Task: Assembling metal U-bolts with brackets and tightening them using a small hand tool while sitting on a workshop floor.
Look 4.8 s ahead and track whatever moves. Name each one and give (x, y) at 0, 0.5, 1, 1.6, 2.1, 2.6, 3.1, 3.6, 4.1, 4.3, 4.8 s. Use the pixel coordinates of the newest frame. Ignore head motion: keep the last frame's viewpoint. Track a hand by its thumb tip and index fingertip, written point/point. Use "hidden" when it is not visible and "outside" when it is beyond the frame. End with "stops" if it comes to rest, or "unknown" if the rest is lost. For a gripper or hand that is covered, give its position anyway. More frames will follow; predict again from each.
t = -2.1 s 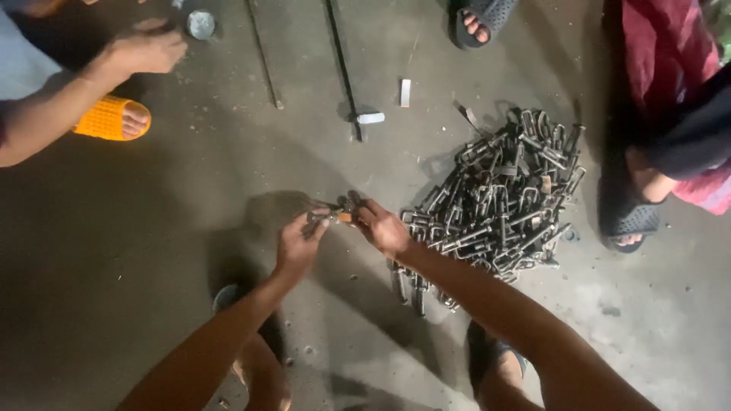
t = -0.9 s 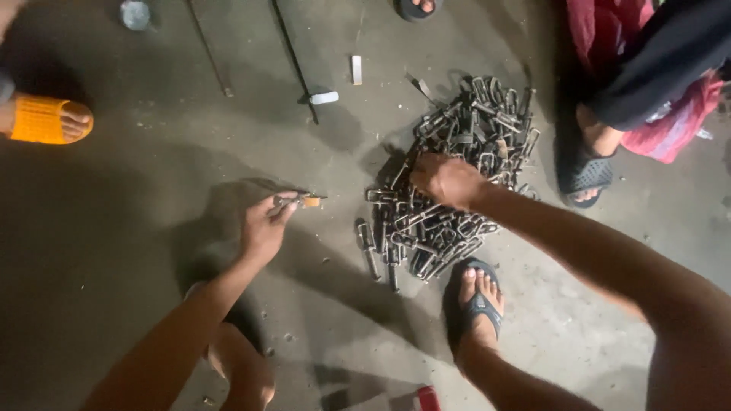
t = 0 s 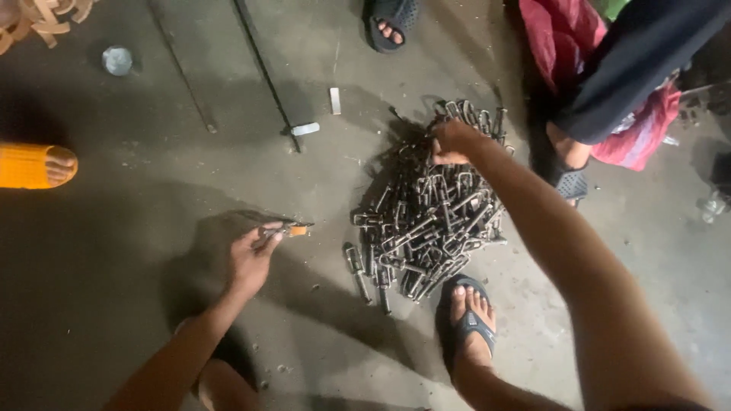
curved metal bracket with tan lining: (286, 229) (284, 228) (282, 228) (282, 230) (274, 226) (273, 226) (270, 227) (279, 227) (296, 221) (299, 213) (332, 262)
metal U-bolt clamp: hidden hidden (464, 147) (325, 230) (304, 217) (296, 211) (292, 219) (298, 221) (310, 221) (319, 218) (345, 263)
left hand: (282, 237)/(284, 227) (282, 233)/(286, 225) (277, 233)/(280, 222) (276, 233)/(278, 223) (275, 228)/(271, 222) (274, 234)/(277, 221) (273, 238)/(278, 217) (296, 227)/(257, 217) (308, 221)/(291, 213) (313, 222)/(299, 208) (341, 276)/(338, 235)
right hand: (434, 152)/(440, 148) (454, 164)/(459, 164) (458, 159)/(455, 153) (325, 236)/(324, 230) (309, 235)/(307, 227) (301, 229)/(301, 223) (283, 228)/(280, 215) (296, 225)/(296, 218) (302, 226)/(304, 219) (320, 229)/(320, 221) (334, 266)/(342, 257)

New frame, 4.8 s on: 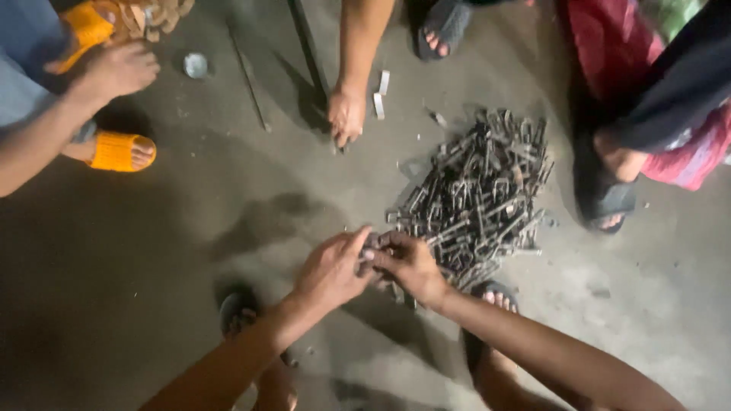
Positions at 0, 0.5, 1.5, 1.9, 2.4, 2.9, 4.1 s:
curved metal bracket with tan lining: (364, 251) (361, 233) (367, 244) (366, 244) (367, 246) (363, 241) (359, 236)
left hand: (371, 266)/(372, 228) (364, 248)/(365, 211) (372, 257)/(374, 221) (369, 260)/(373, 222) (371, 259)/(375, 220) (369, 255)/(372, 218) (366, 252)/(364, 215)
right hand: (366, 254)/(374, 248) (369, 233)/(371, 232) (372, 247)/(376, 242) (375, 245)/(377, 245) (373, 250)/(374, 244) (382, 277)/(392, 268) (392, 260)/(394, 270)

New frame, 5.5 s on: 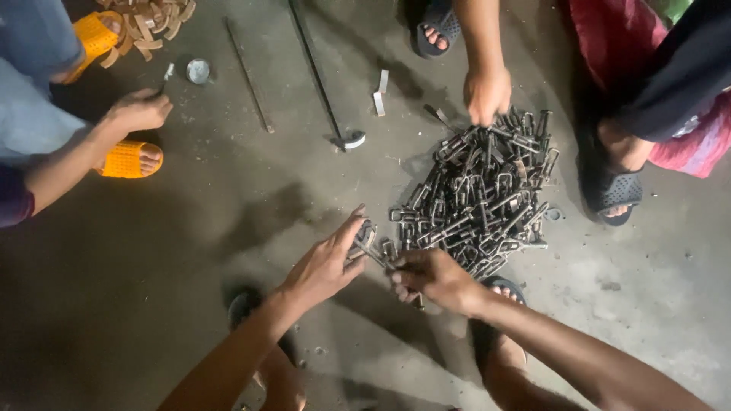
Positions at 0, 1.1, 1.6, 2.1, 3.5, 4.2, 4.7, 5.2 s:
curved metal bracket with tan lining: (362, 241) (371, 258) (371, 258) (371, 258) (355, 251) (357, 255) (369, 263) (369, 261)
metal U-bolt clamp: (376, 257) (383, 269) (385, 269) (384, 269) (373, 262) (374, 266) (390, 283) (390, 284)
left hand: (367, 258)/(367, 215) (376, 273)/(379, 223) (377, 274)/(378, 225) (378, 272)/(377, 228) (360, 265)/(362, 222) (363, 273)/(369, 227) (370, 278)/(380, 239) (372, 276)/(380, 236)
right hand: (393, 278)/(390, 279) (380, 255)/(381, 261) (384, 256)/(385, 262) (383, 256)/(382, 263) (390, 275)/(391, 285) (389, 275)/(388, 294) (382, 250)/(380, 255) (378, 248)/(380, 257)

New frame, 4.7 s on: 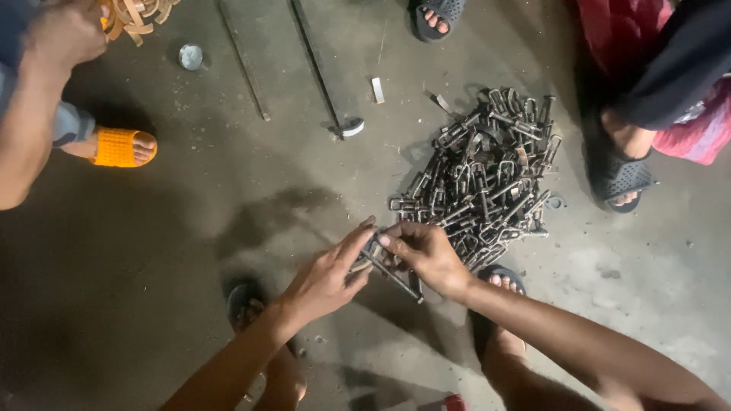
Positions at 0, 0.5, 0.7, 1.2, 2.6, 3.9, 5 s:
curved metal bracket with tan lining: (368, 252) (368, 250) (368, 252) (371, 252) (346, 237) (358, 247) (342, 251)
metal U-bolt clamp: (389, 273) (390, 273) (391, 275) (395, 278) (365, 249) (374, 263) (367, 256)
left hand: (370, 268)/(379, 228) (371, 266)/(379, 225) (370, 268)/(378, 227) (364, 273)/(371, 232) (352, 255)/(348, 208) (356, 263)/(370, 223) (344, 253)/(348, 188)
right hand: (381, 239)/(380, 244) (377, 237)/(379, 246) (379, 237)/(381, 249) (379, 240)/(381, 253) (384, 264)/(381, 276) (379, 309)/(383, 309) (412, 301)/(393, 265)

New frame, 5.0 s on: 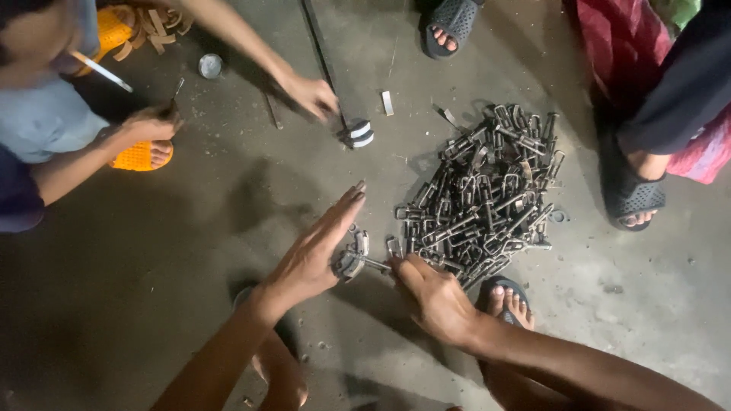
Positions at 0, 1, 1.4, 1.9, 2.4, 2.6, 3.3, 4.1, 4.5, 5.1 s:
curved metal bracket with tan lining: (352, 257) (370, 243) (369, 246) (365, 242) (364, 244) (354, 235) (297, 239) (316, 241) (330, 244) (359, 267)
metal U-bolt clamp: (375, 264) (392, 252) (389, 254) (387, 252) (385, 259) (374, 251) (327, 252) (341, 254) (358, 257) (380, 271)
small metal tightening tool: hidden hidden hidden hidden hidden hidden hidden (433, 231) (417, 236) (397, 271)
left hand: (353, 259)/(361, 197) (364, 257)/(359, 250) (362, 261)/(358, 255) (358, 256)/(354, 251) (376, 285)/(358, 218) (369, 256)/(357, 225) (311, 251)/(311, 224) (337, 255)/(316, 225) (345, 257)/(336, 242) (374, 278)/(380, 276)
right hand: (417, 309)/(400, 273) (407, 273)/(411, 287) (400, 269)/(402, 283) (397, 277)/(394, 271) (393, 275)/(398, 283) (386, 268)/(387, 279) (538, 190)/(536, 184) (432, 244)/(434, 236) (412, 237)/(403, 228) (390, 277)/(401, 257)

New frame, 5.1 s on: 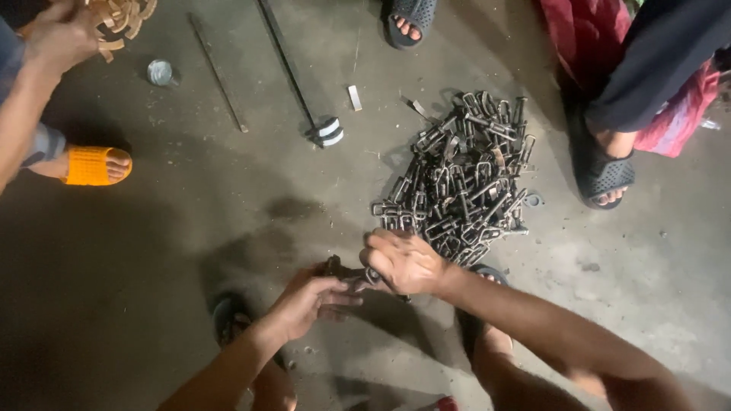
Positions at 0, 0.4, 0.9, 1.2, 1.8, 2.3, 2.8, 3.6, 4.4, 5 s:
curved metal bracket with tan lining: (332, 274) (331, 273) (322, 258) (317, 256) (321, 253) (318, 255) (319, 251) (312, 261) (305, 255) (310, 260)
metal U-bolt clamp: (355, 275) (353, 273) (344, 257) (345, 256) (353, 248) (350, 250) (353, 255) (348, 265) (339, 256) (343, 267)
small metal tightening tool: (372, 274) (372, 269) (375, 255) (380, 256) (406, 250) (409, 254) (404, 264) (409, 266) (395, 271) (387, 282)
left hand: (349, 284)/(355, 281) (347, 285)/(357, 282) (343, 270)/(337, 257) (341, 265)/(332, 247) (344, 268)/(328, 224) (343, 264)/(321, 218) (355, 262)/(344, 243) (350, 269)/(345, 251) (335, 260)/(329, 243) (325, 263)/(305, 208)
right hand: (366, 280)/(377, 258) (365, 269)/(379, 261) (366, 253)/(377, 244) (372, 250)/(379, 248) (398, 253)/(394, 244) (402, 255)/(398, 248) (394, 259)/(391, 252) (404, 255)/(394, 258) (387, 271)/(388, 250) (369, 287)/(369, 282)

